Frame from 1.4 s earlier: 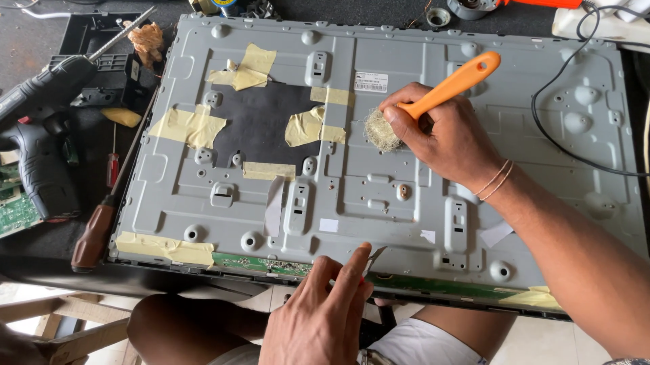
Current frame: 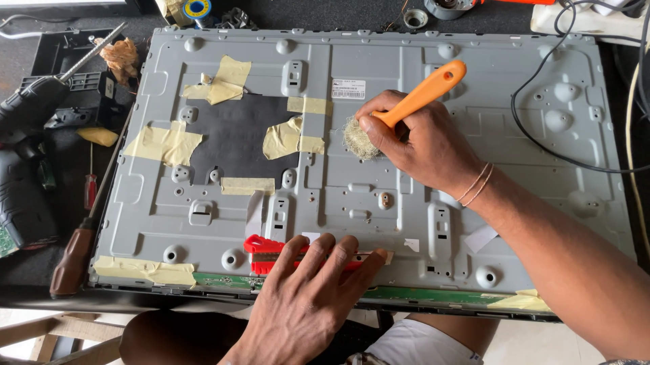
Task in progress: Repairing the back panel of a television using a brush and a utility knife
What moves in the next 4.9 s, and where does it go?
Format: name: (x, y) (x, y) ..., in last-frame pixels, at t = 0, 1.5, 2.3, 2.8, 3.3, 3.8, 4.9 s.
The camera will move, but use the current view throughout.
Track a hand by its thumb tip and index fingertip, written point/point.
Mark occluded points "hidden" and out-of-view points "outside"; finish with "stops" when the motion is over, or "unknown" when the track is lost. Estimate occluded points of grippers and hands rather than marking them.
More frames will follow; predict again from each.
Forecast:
red utility knife: (305, 255) (304, 273) (304, 263) stops
left hand: (351, 273)/(378, 248) (352, 282)/(381, 252) (351, 272)/(380, 249) (351, 265)/(376, 240) (349, 269)/(379, 246) (356, 267)/(378, 238) (360, 259)/(378, 231)

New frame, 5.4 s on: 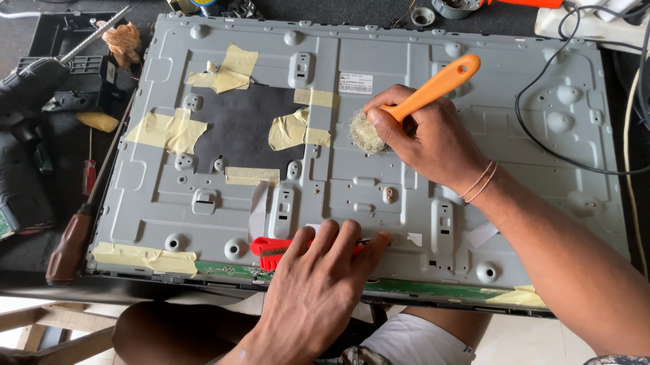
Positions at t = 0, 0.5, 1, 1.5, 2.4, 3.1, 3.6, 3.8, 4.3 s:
red utility knife: (308, 251) (308, 257) (308, 253) (308, 251) (311, 264) (313, 265) (311, 269) (313, 263) (311, 258)
left hand: (357, 255)/(378, 233) (358, 261)/(379, 237) (358, 259)/(379, 233) (357, 263)/(380, 234) (361, 265)/(385, 238) (367, 269)/(389, 242) (365, 272)/(386, 245) (365, 269)/(388, 239) (364, 258)/(384, 236)

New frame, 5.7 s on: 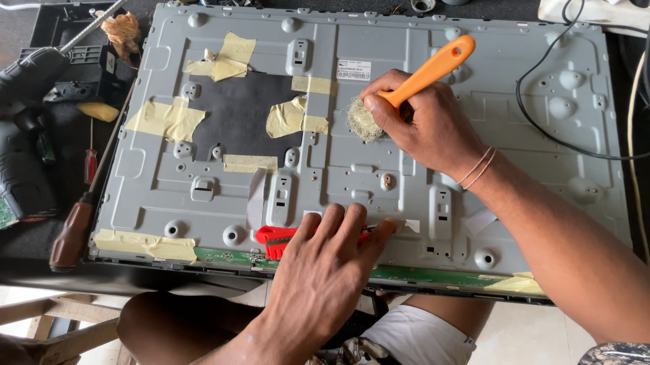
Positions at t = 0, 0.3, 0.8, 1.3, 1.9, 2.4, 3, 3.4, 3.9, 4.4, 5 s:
left hand: (367, 244)/(387, 216) (364, 243)/(384, 217) (366, 254)/(387, 229) (365, 246)/(387, 214) (366, 252)/(388, 223) (364, 245)/(385, 217) (366, 247)/(385, 219) (366, 251)/(387, 220) (360, 248)/(379, 224) (361, 258)/(385, 227) (361, 255)/(386, 228)

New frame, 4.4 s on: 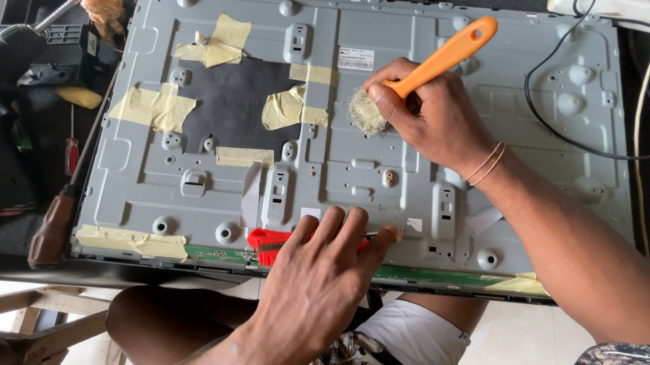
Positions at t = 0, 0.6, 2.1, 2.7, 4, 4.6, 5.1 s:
left hand: (363, 258)/(388, 226) (363, 255)/(389, 227) (362, 250)/(387, 218) (364, 248)/(387, 217) (362, 250)/(384, 223) (359, 253)/(386, 226) (361, 258)/(391, 240)

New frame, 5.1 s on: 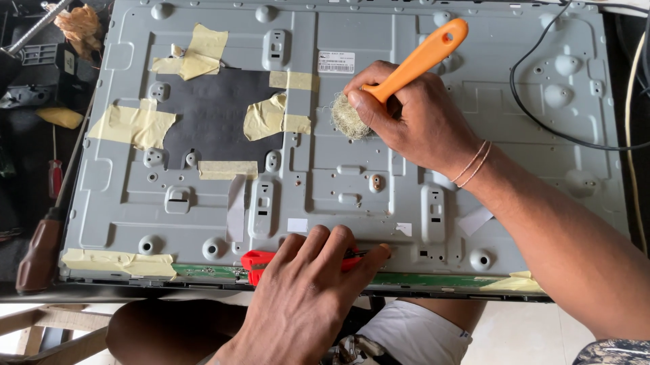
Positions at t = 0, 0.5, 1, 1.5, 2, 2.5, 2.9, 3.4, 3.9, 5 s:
left hand: (350, 267)/(379, 247) (346, 258)/(377, 234) (357, 262)/(379, 232) (358, 257)/(379, 230) (360, 265)/(380, 234) (356, 261)/(379, 226) (357, 262)/(378, 225) (361, 259)/(377, 228) (360, 256)/(377, 229) (360, 260)/(382, 226)

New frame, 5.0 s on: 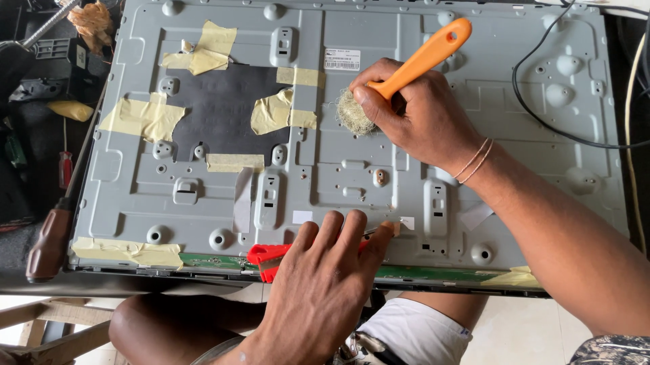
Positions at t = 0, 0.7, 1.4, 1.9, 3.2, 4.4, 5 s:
red utility knife: (307, 257) (307, 257) (307, 266) (305, 265) (304, 251) (302, 245) (301, 237)
left hand: (364, 252)/(386, 219) (362, 257)/(387, 227) (364, 269)/(387, 237) (359, 260)/(384, 229) (365, 253)/(384, 226) (353, 255)/(383, 225) (349, 254)/(380, 224)

